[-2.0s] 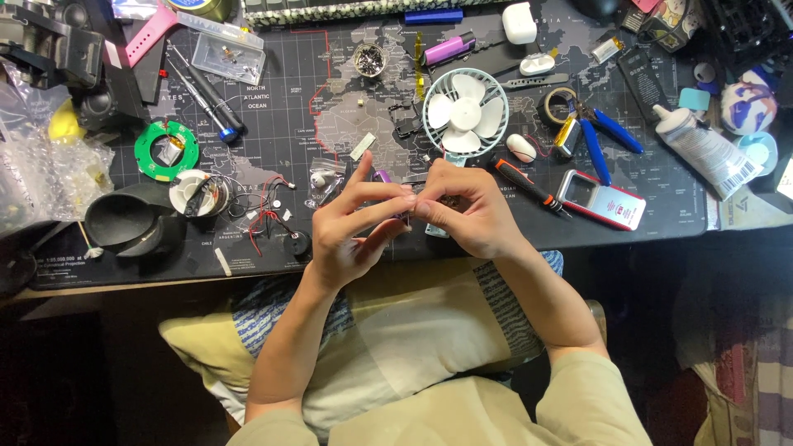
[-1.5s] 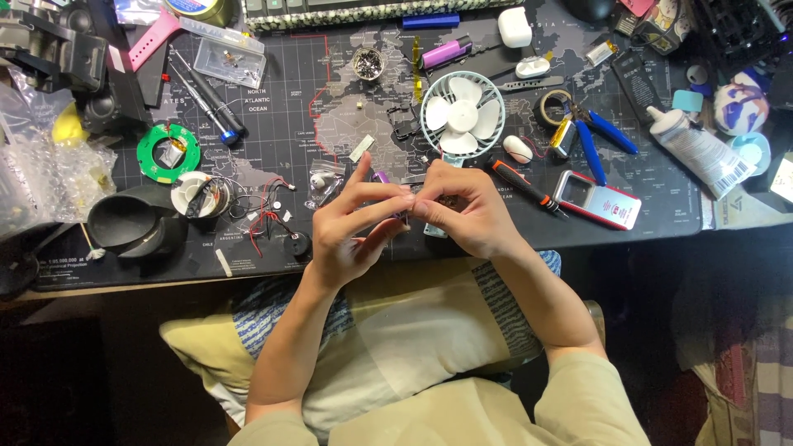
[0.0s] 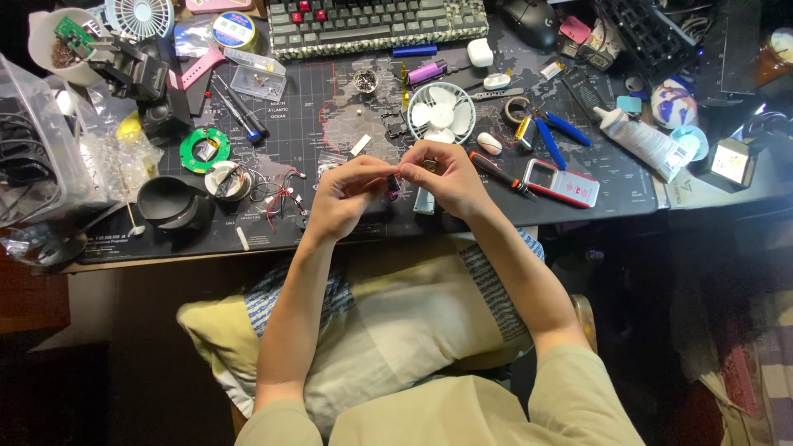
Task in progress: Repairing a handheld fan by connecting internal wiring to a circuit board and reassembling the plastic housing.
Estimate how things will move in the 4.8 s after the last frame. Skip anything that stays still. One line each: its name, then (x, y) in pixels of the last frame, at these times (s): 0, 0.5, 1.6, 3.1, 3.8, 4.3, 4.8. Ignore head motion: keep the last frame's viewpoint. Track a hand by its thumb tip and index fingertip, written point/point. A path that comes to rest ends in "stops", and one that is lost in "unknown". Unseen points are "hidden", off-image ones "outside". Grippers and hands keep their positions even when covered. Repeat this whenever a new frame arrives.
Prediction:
small blue circuit board with LED: (392, 182) (391, 182) (389, 182) (373, 165) (368, 175) (373, 175) (378, 174)
purple cylindrical battery: (392, 193) (387, 195) (387, 194) (380, 185) (373, 128) (378, 123) (367, 133)
small silver component with red wires: hidden hidden hidden (425, 150) (413, 194) (417, 183) (425, 178)
left hand: (389, 187)/(395, 168) (387, 182)/(396, 168) (385, 182)/(394, 167) (368, 166)/(375, 152) (342, 157)/(363, 184) (360, 155)/(371, 176) (374, 173)/(377, 163)
right hand: (397, 169)/(397, 169) (397, 168)/(397, 168) (397, 170)/(399, 169) (428, 159)/(418, 137) (433, 194)/(432, 191) (441, 175)/(435, 184) (403, 189)/(423, 167)

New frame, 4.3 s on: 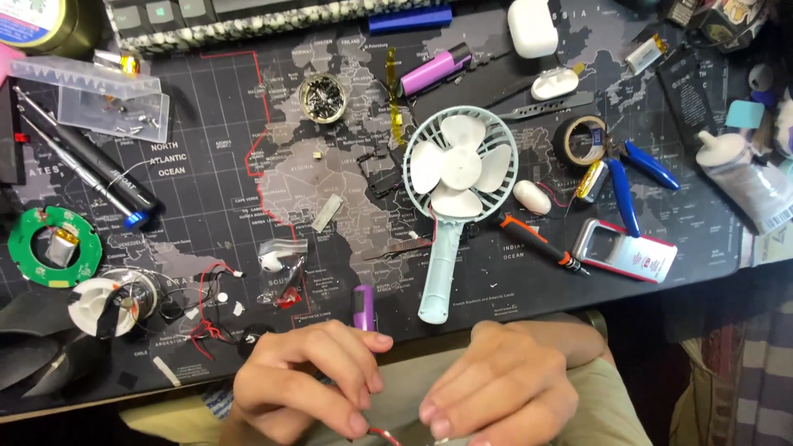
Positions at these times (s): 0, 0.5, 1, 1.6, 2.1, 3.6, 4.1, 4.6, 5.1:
small blue circuit board with LED: (364, 416) (371, 381) (383, 360) (388, 360) (378, 374) (400, 345) (387, 340) (344, 354) (309, 354)
purple cylindrical battery: (364, 308) (348, 268) (363, 268) (380, 268) (386, 278) hidden (372, 242) (347, 240) (317, 254)
small silver component with red wires: (446, 441) (445, 331) hidden hidden (465, 287) hidden hidden hidden (699, 196)
left hand: (337, 399)/(362, 429) (362, 357)/(369, 375) (406, 373)/(392, 354) (396, 355)/(387, 350) (375, 367)/(366, 359) (397, 350)/(402, 348) (385, 328)/(386, 333) (349, 346)/(333, 341) (314, 344)/(306, 334)
right hand: (490, 439)/(478, 443) (409, 360)/(442, 333) (402, 336)/(392, 337) (394, 342)/(393, 333) (457, 324)/(455, 320) (400, 308)/(392, 321) (434, 320)/(424, 321) (735, 275)/(728, 220) (701, 215)/(732, 189)

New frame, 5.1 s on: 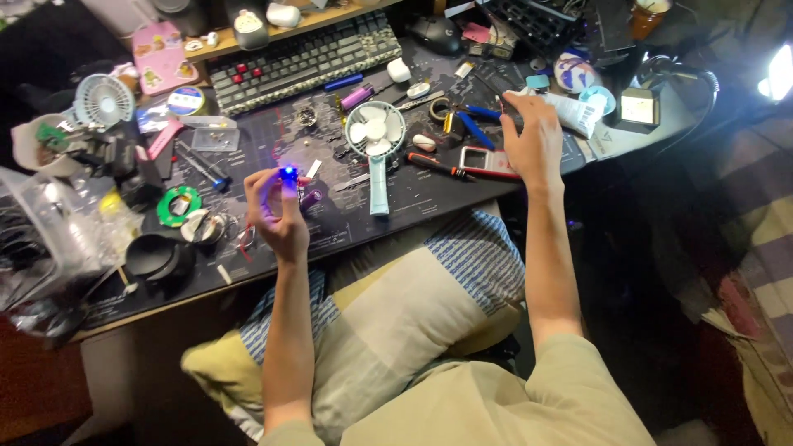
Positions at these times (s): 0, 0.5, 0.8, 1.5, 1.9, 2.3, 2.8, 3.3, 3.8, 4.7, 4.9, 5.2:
light blue handheld fan: (377, 142) (371, 143) (370, 136) (338, 110) (358, 99) (358, 102) (358, 102) (357, 99) (358, 98) (328, 121) (285, 137) (257, 157)
small blue circuit board with LED: (289, 173) (355, 183) (343, 178) (324, 174) (335, 173) (338, 182) stops
left hand: (293, 177)/(288, 169) (343, 187)/(349, 173) (337, 186)/(338, 167) (277, 181)/(281, 164) (333, 174)/(332, 167) (329, 179)/(337, 164) (328, 179)/(337, 167) (328, 179)/(338, 166) (328, 177)/(338, 164) (289, 134)/(327, 97) (264, 137)/(285, 121) (237, 159)/(258, 154)
right hand: (505, 117)/(504, 95) (368, 143)/(373, 119) (368, 139)/(372, 116) (325, 117)/(342, 94) (342, 97)/(361, 77) (338, 99)/(357, 82) (338, 98)/(356, 79) (335, 99)/(357, 81) (338, 100)/(358, 84) (321, 134)/(336, 101) (332, 125)/(329, 100) (364, 184)/(367, 175)

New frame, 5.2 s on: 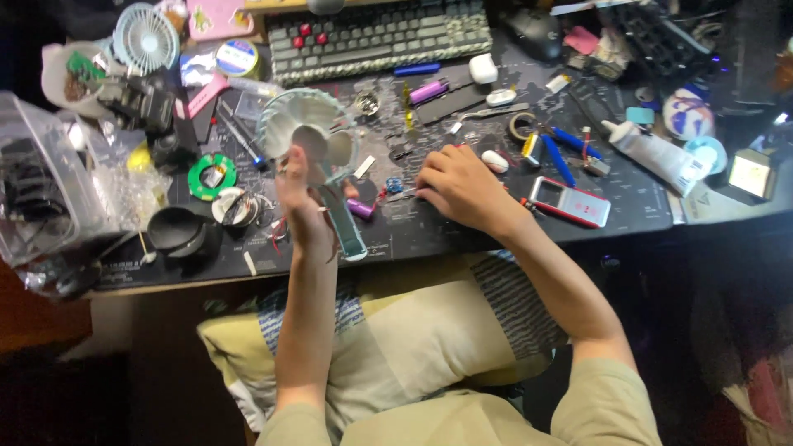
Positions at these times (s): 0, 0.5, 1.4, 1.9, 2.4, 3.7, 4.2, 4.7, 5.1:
light blue handheld fan: (313, 151) (328, 160) (348, 181) (351, 185) (362, 187) (367, 176) (362, 169) (360, 166) (368, 190)
dark metal tweezers: (411, 193) (417, 165) (406, 170) (401, 177) (415, 177) (409, 166) stops
left hand: (292, 152)/(315, 147) (315, 162)/(269, 130) (348, 197)/(301, 160) (353, 203)/(302, 167) (331, 203)/(318, 154) (320, 187)/(349, 137) (325, 163)/(342, 124) (340, 171)/(344, 128) (361, 203)/(364, 161)
right hand: (420, 196)/(426, 187) (424, 170)/(406, 157) (399, 169)/(403, 172) (403, 176)/(410, 173) (416, 175)/(415, 171) (411, 161)/(418, 180) (411, 158)/(416, 183) (411, 162)/(415, 188) (411, 164)/(416, 179)

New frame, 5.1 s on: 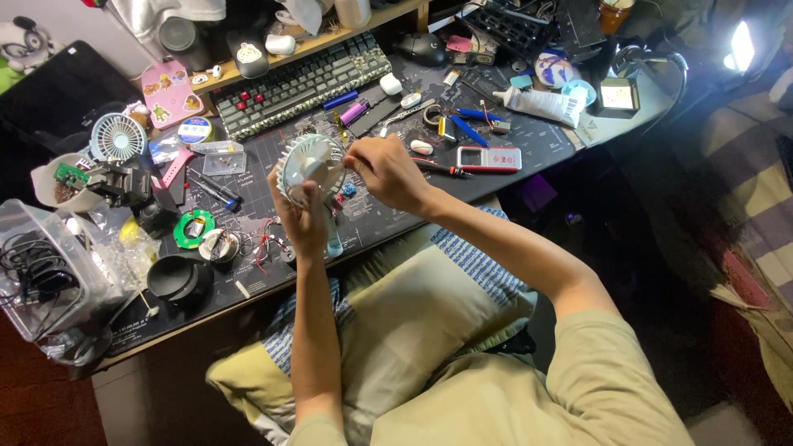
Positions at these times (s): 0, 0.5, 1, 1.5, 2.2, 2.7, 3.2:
light blue handheld fan: (312, 178) (292, 194) (295, 216) (301, 208) (308, 209) (296, 191) (279, 191)
dark metal tweezers: (343, 160) (354, 159) (341, 149) (333, 144) (341, 147) (351, 132) (347, 153)
left hand: (306, 185)/(305, 161) (276, 188)/(295, 197) (275, 210)/(301, 177) (275, 203)/(305, 171) (279, 202)/(313, 172) (297, 201)/(291, 176) (281, 200)/(274, 179)
right hand: (344, 157)/(353, 169) (371, 169)/(352, 163) (343, 147)/(331, 148) (339, 148)/(323, 141) (344, 146)/(326, 142) (354, 135)/(338, 126) (343, 144)/(330, 131)

